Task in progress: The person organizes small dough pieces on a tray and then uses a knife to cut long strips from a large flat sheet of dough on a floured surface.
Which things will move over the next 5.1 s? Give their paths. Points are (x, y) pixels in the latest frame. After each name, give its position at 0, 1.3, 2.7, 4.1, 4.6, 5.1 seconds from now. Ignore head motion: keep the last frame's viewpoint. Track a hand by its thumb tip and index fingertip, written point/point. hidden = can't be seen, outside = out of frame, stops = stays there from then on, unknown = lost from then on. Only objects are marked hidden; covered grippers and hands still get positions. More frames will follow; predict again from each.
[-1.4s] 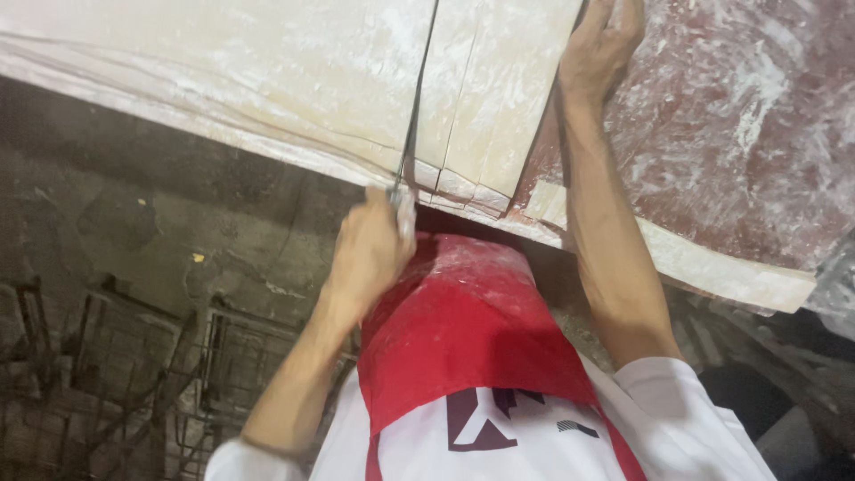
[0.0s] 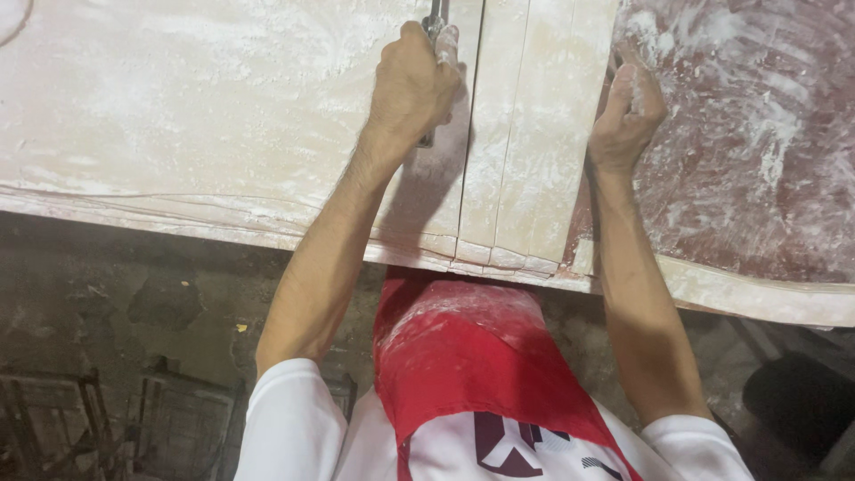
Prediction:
long steel knife: (437, 20) (450, 52) (446, 107) (426, 192) (388, 247) (456, 2)
left hand: (449, 38)/(439, 57) (449, 65)/(448, 69) (452, 130)/(432, 134) (431, 228)/(409, 229) (401, 290)/(384, 289) (463, 14)/(443, 36)
right hand: (627, 71)/(617, 47) (629, 70)/(621, 41) (635, 49)/(647, 45) (642, 50)/(653, 42) (631, 40)/(642, 30) (629, 34)/(618, 21)

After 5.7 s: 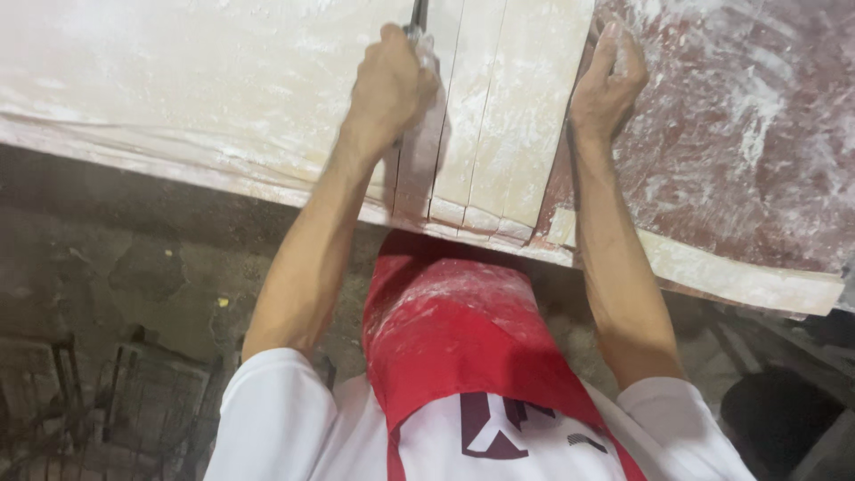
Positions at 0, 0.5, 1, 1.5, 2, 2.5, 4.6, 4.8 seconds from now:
long steel knife: (418, 20) (366, 287) (346, 33) outside outside (390, 12) (391, 84) (389, 99)
left hand: (425, 43)/(404, 52) (364, 339)/(349, 344) (365, 60)/(349, 79) outside/(386, 5) outside/(387, 1) (402, 22)/(397, 30) (396, 114)/(376, 115) (397, 132)/(373, 135)
right hand: (613, 31)/(610, 21) (613, 37)/(628, 21) (623, 40)/(611, 20) (620, 43)/(608, 26) (626, 43)/(614, 28) (634, 41)/(618, 22) unknown

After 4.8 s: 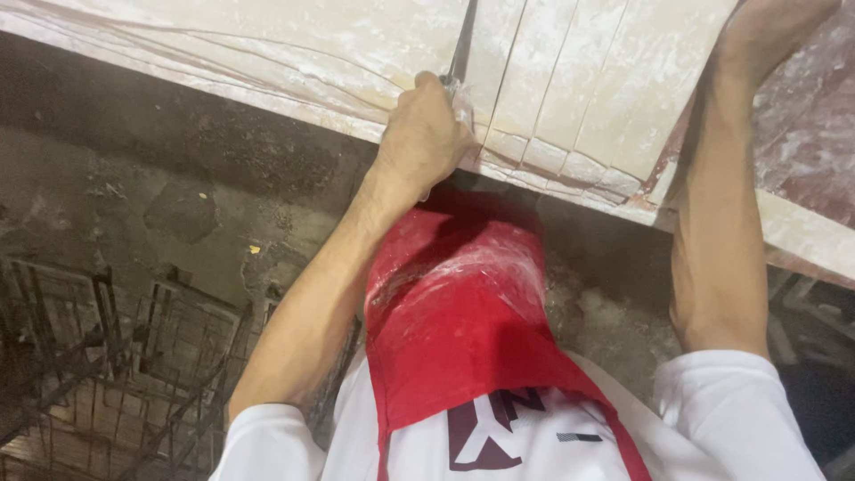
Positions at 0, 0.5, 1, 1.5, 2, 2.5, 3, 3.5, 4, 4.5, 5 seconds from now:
long steel knife: (458, 60) (445, 101) (433, 135) (396, 216) outside outside outside (418, 129) (345, 108) outside outside
left hand: (465, 100)/(436, 103) (451, 137)/(426, 138) (436, 177)/(410, 178) (398, 262)/(378, 254) outside/(409, 27) outside outside (420, 176)/(395, 183) (357, 155)/(345, 173) outside outside

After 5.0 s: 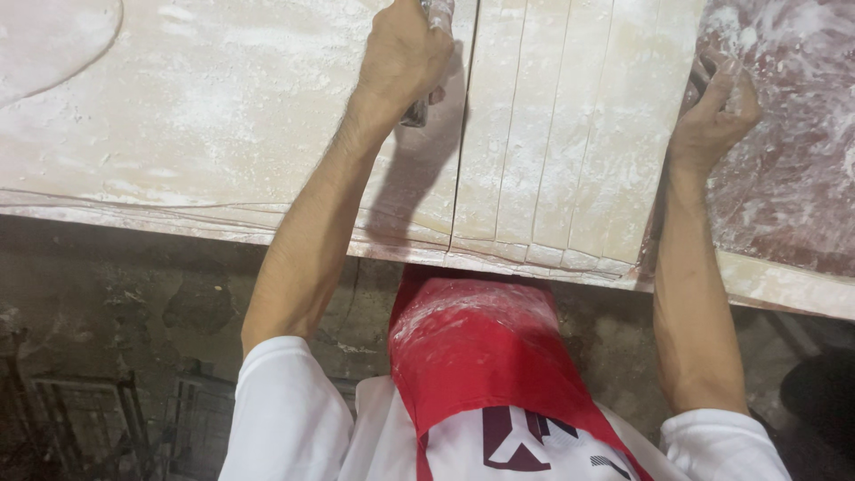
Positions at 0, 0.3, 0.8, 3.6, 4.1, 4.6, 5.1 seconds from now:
long steel knife: (427, 11) (430, 18) (426, 40) (435, 169) (425, 197) (403, 288) (452, 47)
left hand: (435, 18)/(440, 26) (437, 23)/(441, 38) (433, 68)/(414, 65) (441, 201)/(418, 201) (433, 228)/(410, 232) (406, 326)/(388, 326) (468, 70)/(446, 91)

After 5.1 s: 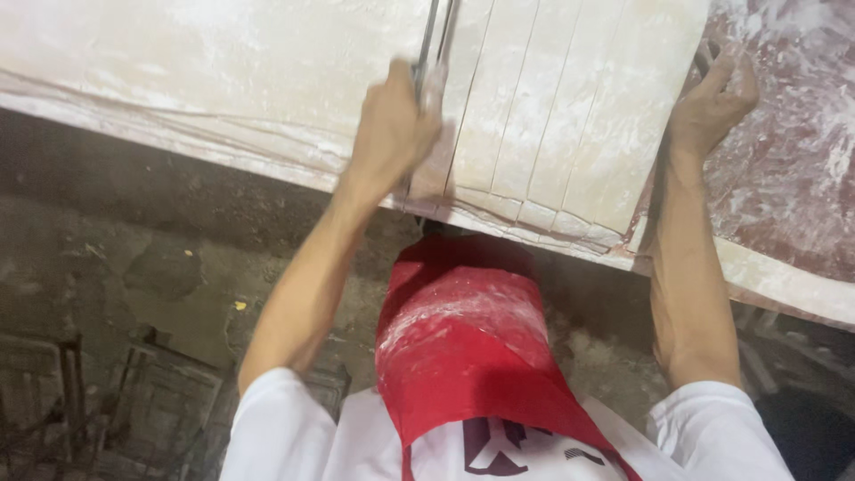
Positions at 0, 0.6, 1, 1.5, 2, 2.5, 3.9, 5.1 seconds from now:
long steel knife: (425, 47) outside (417, 76) (365, 306) (338, 144) outside outside (405, 73)
left hand: (440, 73)/(419, 91) (445, 1)/(434, 24) (424, 106)/(409, 123) (362, 340)/(347, 353) (348, 167)/(345, 191) outside/(406, 24) (409, 5)/(413, 11) (417, 77)/(411, 95)
right hand: (728, 54)/(716, 40) (731, 50)/(731, 41) (736, 62)/(738, 45) (738, 71)/(730, 45) (741, 67)/(722, 55) (728, 68)/(707, 61) (736, 78)/(728, 62) (723, 76)/(739, 65)

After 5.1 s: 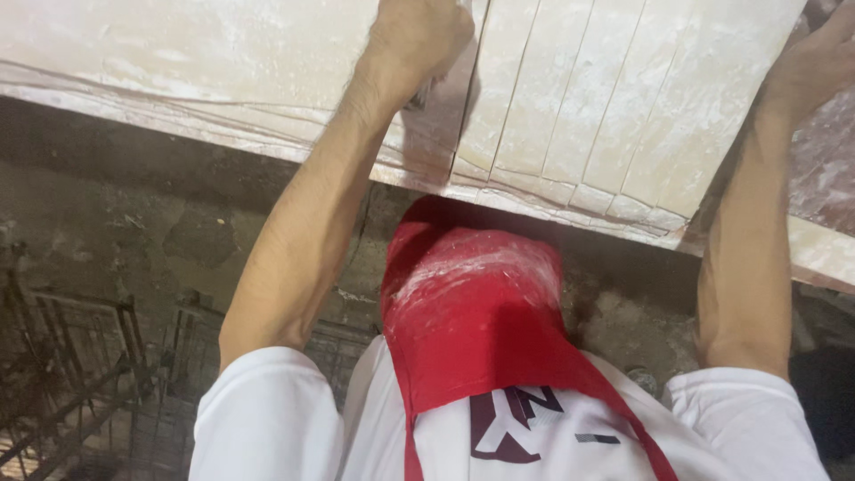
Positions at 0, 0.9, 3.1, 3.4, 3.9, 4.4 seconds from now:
long steel knife: (436, 20) (449, 25) (369, 279) (382, 64) outside outside
left hand: (449, 25)/(442, 47) (451, 66)/(428, 67) (373, 302)/(352, 302) (394, 114)/(378, 124) outside outside

